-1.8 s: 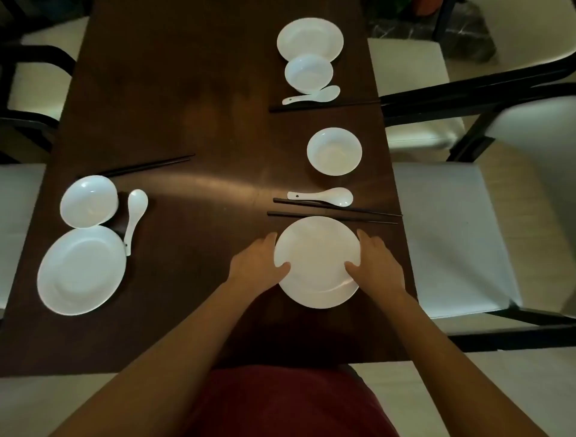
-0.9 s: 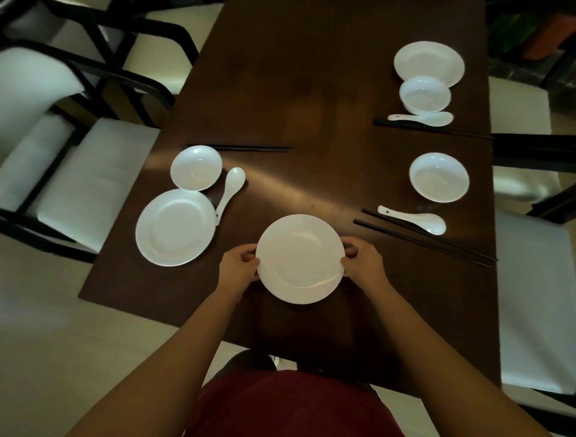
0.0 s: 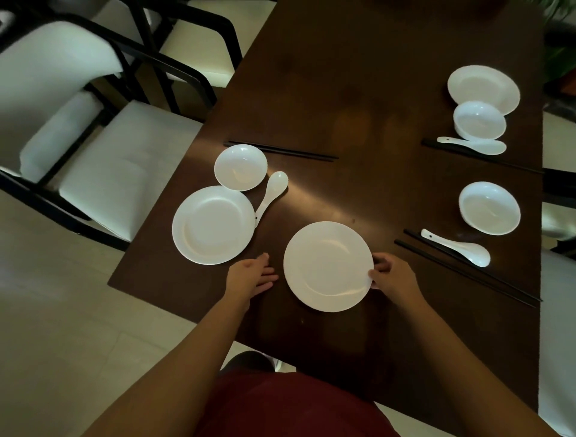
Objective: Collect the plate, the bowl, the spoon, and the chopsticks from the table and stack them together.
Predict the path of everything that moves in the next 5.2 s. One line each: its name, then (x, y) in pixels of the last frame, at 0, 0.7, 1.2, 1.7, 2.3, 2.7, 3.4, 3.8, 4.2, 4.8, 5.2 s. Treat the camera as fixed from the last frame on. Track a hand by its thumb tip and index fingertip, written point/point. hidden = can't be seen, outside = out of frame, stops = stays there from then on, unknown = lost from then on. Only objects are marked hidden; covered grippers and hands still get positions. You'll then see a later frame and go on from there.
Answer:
white plate: (213, 225) (212, 235) (317, 258) (327, 261) (339, 245) (356, 200) (374, 185) (373, 187) (378, 182) (379, 181) (372, 188)
white plate: (483, 88) (483, 88) (483, 88) (483, 88) (483, 88) (483, 88) (482, 90) (482, 89) (507, 51) (478, 75) (449, 99)
left hand: (265, 254)/(268, 265) (196, 274)/(193, 268) (273, 266)/(275, 256) (287, 266)/(287, 260) (302, 246)/(299, 238) (325, 204)/(319, 200) (347, 188)/(340, 184) (348, 188)/(341, 185) (351, 183)/(348, 178) (347, 186)/(349, 179) (343, 194)/(340, 188)
right hand: (367, 270)/(367, 256) (367, 268)/(365, 254) (369, 270)/(366, 259) (369, 268)/(365, 261) (384, 247)/(377, 236) (396, 198)/(393, 196) (506, 108)/(512, 112) (507, 106)/(509, 105) (543, 67)/(547, 60) (511, 92)/(517, 85) (490, 114)/(492, 106)

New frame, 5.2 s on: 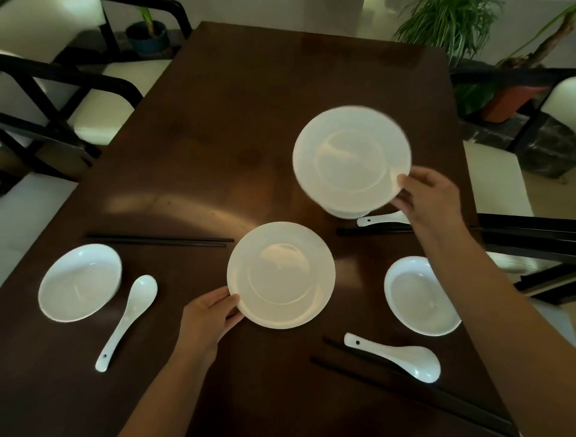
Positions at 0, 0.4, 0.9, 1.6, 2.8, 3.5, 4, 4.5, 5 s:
white plate: (281, 275) (264, 316) hidden hidden hidden hidden hidden hidden hidden
white plate: (352, 159) (278, 275) (269, 294) (247, 329) outside stops
small white bowl: (80, 282) (80, 282) (80, 282) (80, 282) (80, 282) (89, 283) (131, 259) outside outside
left hand: (237, 294)/(236, 282) (217, 308)/(226, 303) (217, 311)/(221, 301) (185, 334)/(197, 324) (83, 382)/(91, 396) (48, 301)/(66, 285) (89, 274)/(105, 250) (165, 405)/(159, 417) outside
right hand: (398, 176)/(398, 167) (323, 262)/(319, 255) (316, 281)/(317, 273) (297, 321)/(293, 308) (265, 400)/(259, 403) (116, 291)/(126, 278) (162, 276)/(176, 260) outside outside

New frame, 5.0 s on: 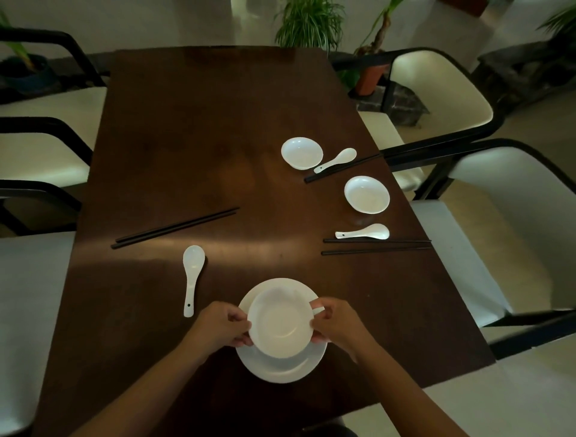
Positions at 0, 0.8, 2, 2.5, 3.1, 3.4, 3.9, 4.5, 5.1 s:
small white bowl: (281, 323) (282, 335) (282, 335) (282, 335) (282, 335) (282, 335) (282, 335) hidden hidden
small white bowl: (366, 195) (366, 195) (313, 143) (299, 154) (293, 148) (274, 177) (273, 303) (283, 320) (283, 322)
left hand: (251, 323)/(252, 324) (300, 201)/(301, 205) (297, 144)/(294, 139) (283, 153)/(278, 148) (274, 147)/(273, 144) (247, 180)/(248, 176) (244, 313)/(243, 309) (257, 328)/(254, 322) (253, 324)/(247, 327)
right hand: (310, 321)/(305, 308) (378, 223)/(375, 220) (335, 138)/(333, 135) (321, 146)/(317, 142) (316, 142)/(314, 141) (305, 159)/(304, 153) (304, 291)/(296, 287) (317, 309)/(310, 300) (310, 305)/(307, 298)

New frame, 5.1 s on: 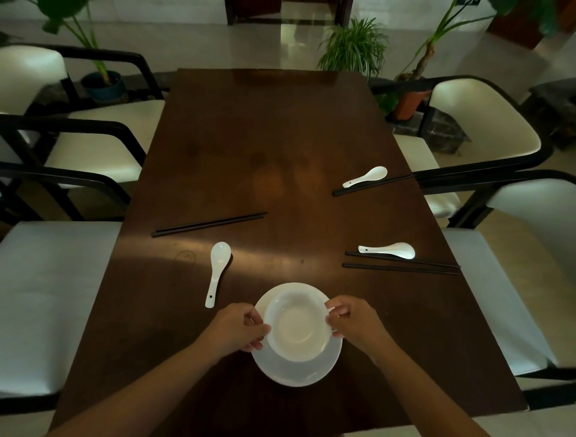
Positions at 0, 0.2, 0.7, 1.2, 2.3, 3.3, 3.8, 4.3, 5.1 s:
white ceramic spoon: (218, 268) (218, 268) (219, 269) (250, 245) (355, 218) (359, 208) hidden hidden hidden
white ceramic spoon: (391, 250) (391, 250) (391, 250) (391, 250) (390, 243) (369, 195) (349, 184) (333, 183) (339, 188)
white ceramic spoon: (368, 177) (368, 177) (368, 177) (368, 177) (368, 177) (368, 177) (369, 178) (379, 143) (336, 183)
left hand: (268, 320)/(262, 322) (235, 291)/(233, 297) (220, 282)/(214, 285) (246, 253)/(248, 250) (351, 223)/(354, 222) (365, 210)/(365, 206) (343, 197)/(345, 194) (330, 196)/(330, 193) (336, 190)/(338, 188)
right hand: (325, 311)/(324, 304) (316, 278)/(314, 276) (229, 252)/(231, 242) (267, 228)/(262, 225) (407, 245)/(401, 235) (374, 181)/(380, 172) (383, 166)/(389, 163) (392, 143)/(391, 141) (351, 173)/(354, 168)

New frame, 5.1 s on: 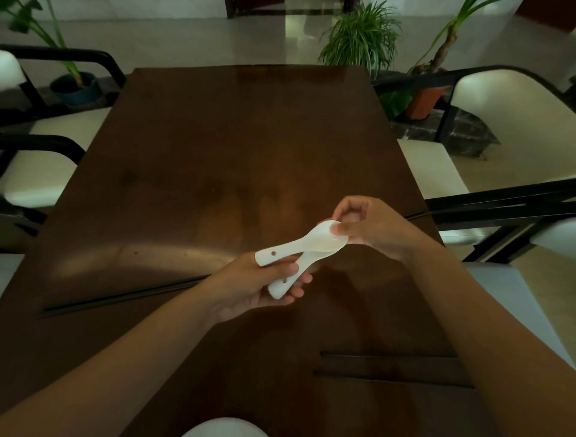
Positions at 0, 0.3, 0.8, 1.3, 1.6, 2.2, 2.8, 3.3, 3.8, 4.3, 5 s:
white ceramic spoon: (301, 266) (270, 267) hidden hidden hidden hidden hidden hidden hidden hidden hidden
white ceramic spoon: (306, 243) (282, 246) (225, 333) outside outside outside stops
pair of black chopsticks: (124, 296) (124, 296) (124, 296) (124, 296) (124, 296) (124, 296) (138, 293) (177, 292) (269, 282) (340, 312) (355, 314)
pair of black chopsticks: (392, 368) (392, 368) (392, 368) (392, 368) (392, 368) (392, 368) (392, 368) (392, 368) (392, 368) (389, 368) (378, 322)
left hand: (297, 267)/(303, 259) (245, 287)/(256, 256) (172, 338)/(183, 334) outside outside outside (116, 308)/(120, 290) (145, 300)/(149, 297) (267, 296)/(272, 297) (351, 326)/(351, 327) (359, 321)/(367, 328)
right hand: (328, 230)/(332, 223) (308, 242)/(311, 235) (260, 321)/(260, 313) outside outside outside (184, 290)/(179, 271) (213, 279)/(213, 281) (385, 334)/(385, 270) (416, 369)/(410, 363) (396, 296)/(386, 298)

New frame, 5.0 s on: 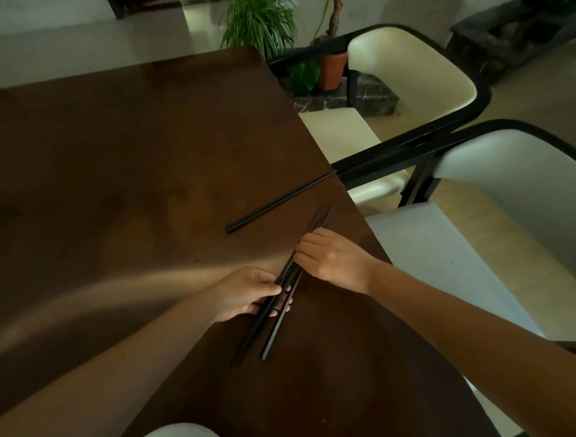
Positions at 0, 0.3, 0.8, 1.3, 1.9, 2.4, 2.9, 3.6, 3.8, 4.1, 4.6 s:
pair of black chopsticks: (278, 284) (270, 280) (258, 269) (199, 246) (192, 243) (203, 250) (160, 247) (95, 298) (111, 296) (99, 306) outside
pair of black chopsticks: (292, 284) (283, 280) (259, 265) (198, 242) (191, 240) (199, 249) (142, 251) (52, 320) (72, 317) (56, 330) outside
pair of black chopsticks: (281, 201) (281, 201) (281, 201) (276, 206) (260, 247) (216, 246) (171, 244) (125, 283) (139, 281) (128, 289) outside
left hand: (280, 289)/(290, 293) (281, 282)/(285, 285) (265, 275)/(276, 271) (204, 256)/(215, 248) (201, 249)/(213, 243) (215, 253)/(227, 237) (174, 274)/(183, 242) (167, 327)/(179, 322) (170, 329)/(182, 331) (112, 355)/(132, 340) outside
right hand: (306, 255)/(301, 260) (287, 244)/(281, 251) (290, 215)/(280, 203) (283, 203)/(278, 198) (271, 237)/(263, 239) (228, 222)/(211, 222) (146, 193)/(151, 192) (71, 312)/(69, 296) (99, 288)/(91, 284) (127, 248)/(120, 251) (79, 400)/(85, 397)

